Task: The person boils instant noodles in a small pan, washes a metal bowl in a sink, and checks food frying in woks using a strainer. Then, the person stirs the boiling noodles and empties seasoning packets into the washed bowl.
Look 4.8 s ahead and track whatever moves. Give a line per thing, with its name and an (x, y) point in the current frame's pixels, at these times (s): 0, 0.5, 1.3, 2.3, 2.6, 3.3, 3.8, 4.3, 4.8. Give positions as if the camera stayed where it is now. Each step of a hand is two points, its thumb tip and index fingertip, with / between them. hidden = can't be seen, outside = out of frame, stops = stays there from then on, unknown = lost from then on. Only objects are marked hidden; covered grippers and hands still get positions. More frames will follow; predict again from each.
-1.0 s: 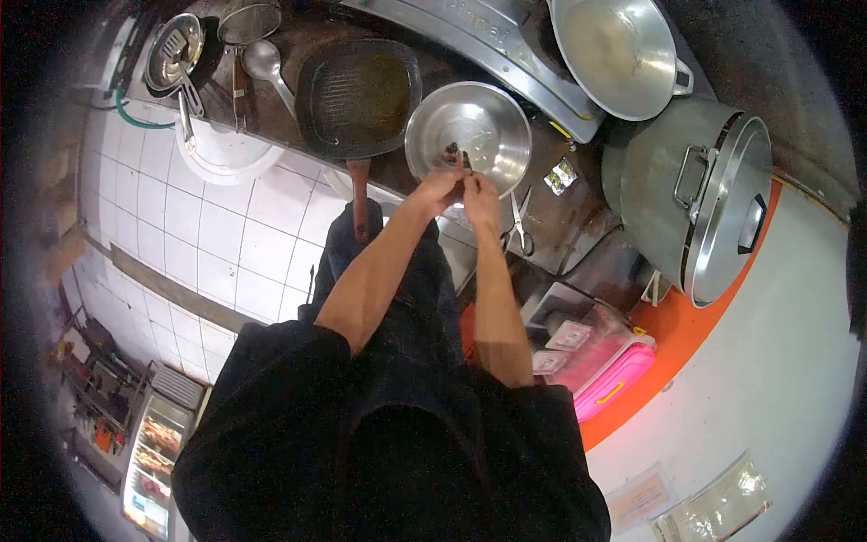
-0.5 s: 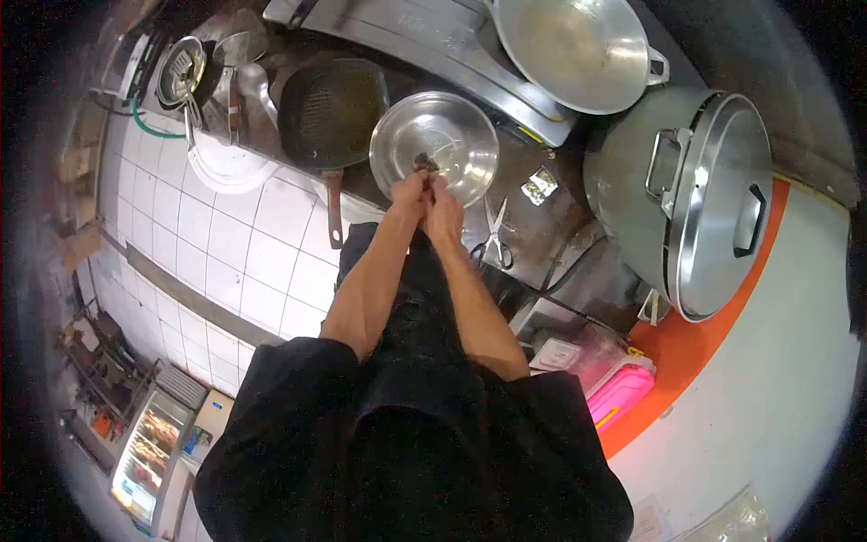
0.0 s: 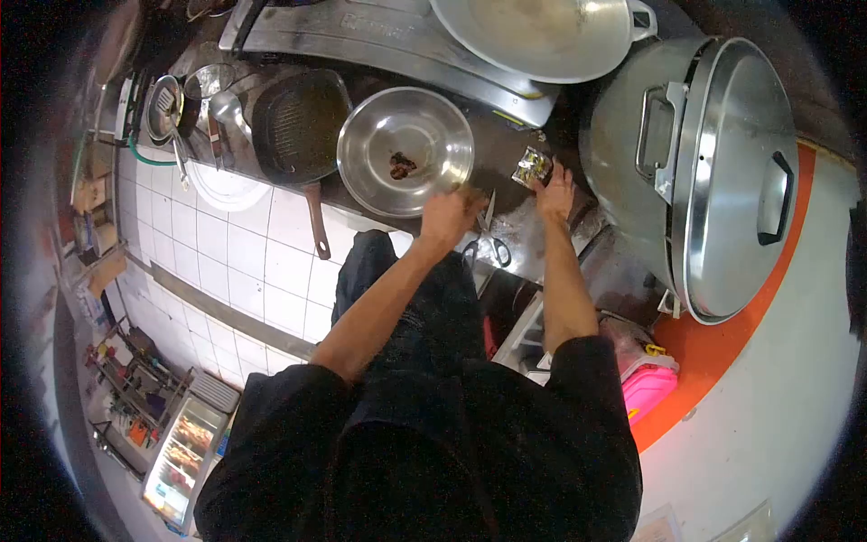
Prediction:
small clear sauce sachet: (475, 198) (482, 178) (482, 178) (482, 178) (482, 178) (482, 178) (482, 178) hidden hidden
silver foil seasoning packet: (532, 168) (499, 226) (436, 213) (501, 235) (503, 238) (397, 174) (406, 167) (409, 170) (414, 166)
black-handled scissors: (486, 237) (486, 237) (471, 245) (498, 300) (501, 298) (507, 234) (491, 219) stops
left hand: (484, 203)/(472, 191) (502, 230)/(498, 210) (439, 227)/(440, 207) (507, 255)/(510, 237) (505, 254)/(512, 240) (394, 161)/(392, 167) (387, 168)/(392, 170) (390, 177)/(397, 182) (412, 179)/(412, 181)
right hand: (536, 181)/(556, 163) (512, 237)/(515, 231) (469, 270)/(486, 249) (481, 297)/(487, 293) (488, 287)/(493, 287) (495, 249)/(512, 234) (413, 165)/(422, 175) (419, 155)/(434, 165) (413, 160)/(428, 165)

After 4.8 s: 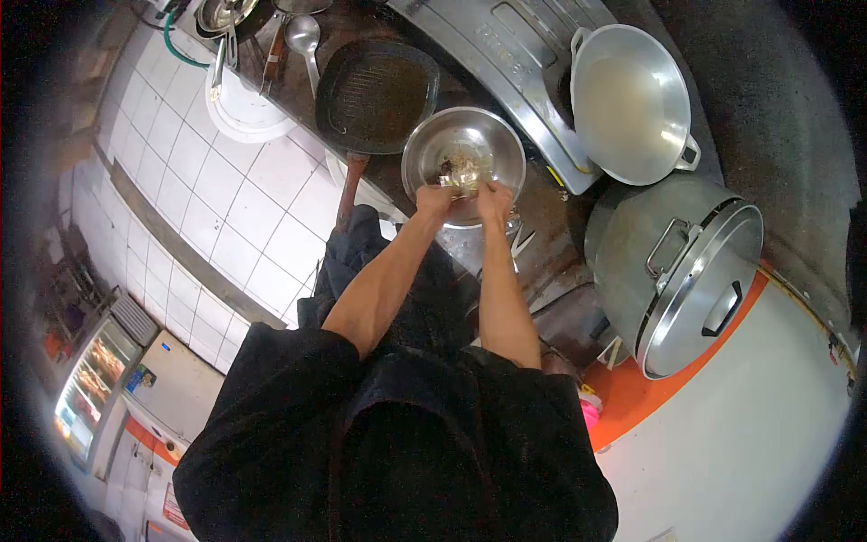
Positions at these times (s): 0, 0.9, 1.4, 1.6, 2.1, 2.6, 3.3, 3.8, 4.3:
silver foil seasoning packet: (462, 180) (469, 198) (466, 186) (464, 194) (537, 233) (525, 236) (525, 236) (525, 236) hidden
wooden-handled mesh noodle strainer: (301, 5) (301, 5) (301, 5) (301, 5) (301, 5) (301, 5) outside outside (149, 83)
left hand: (455, 191)/(453, 192) (461, 189)/(462, 192) (462, 185)/(463, 188) (461, 190)/(461, 193) (417, 206)/(420, 208) (293, 153)/(298, 150) (244, 71)/(244, 66) (258, 46)/(252, 44) (140, 195)/(138, 181)
right hand: (472, 179)/(478, 186) (482, 188)/(483, 198) (482, 178)/(486, 185) (476, 185)/(481, 191) (542, 248)/(546, 243) (399, 107)/(409, 95) (376, 8)/(375, 26) outside outside

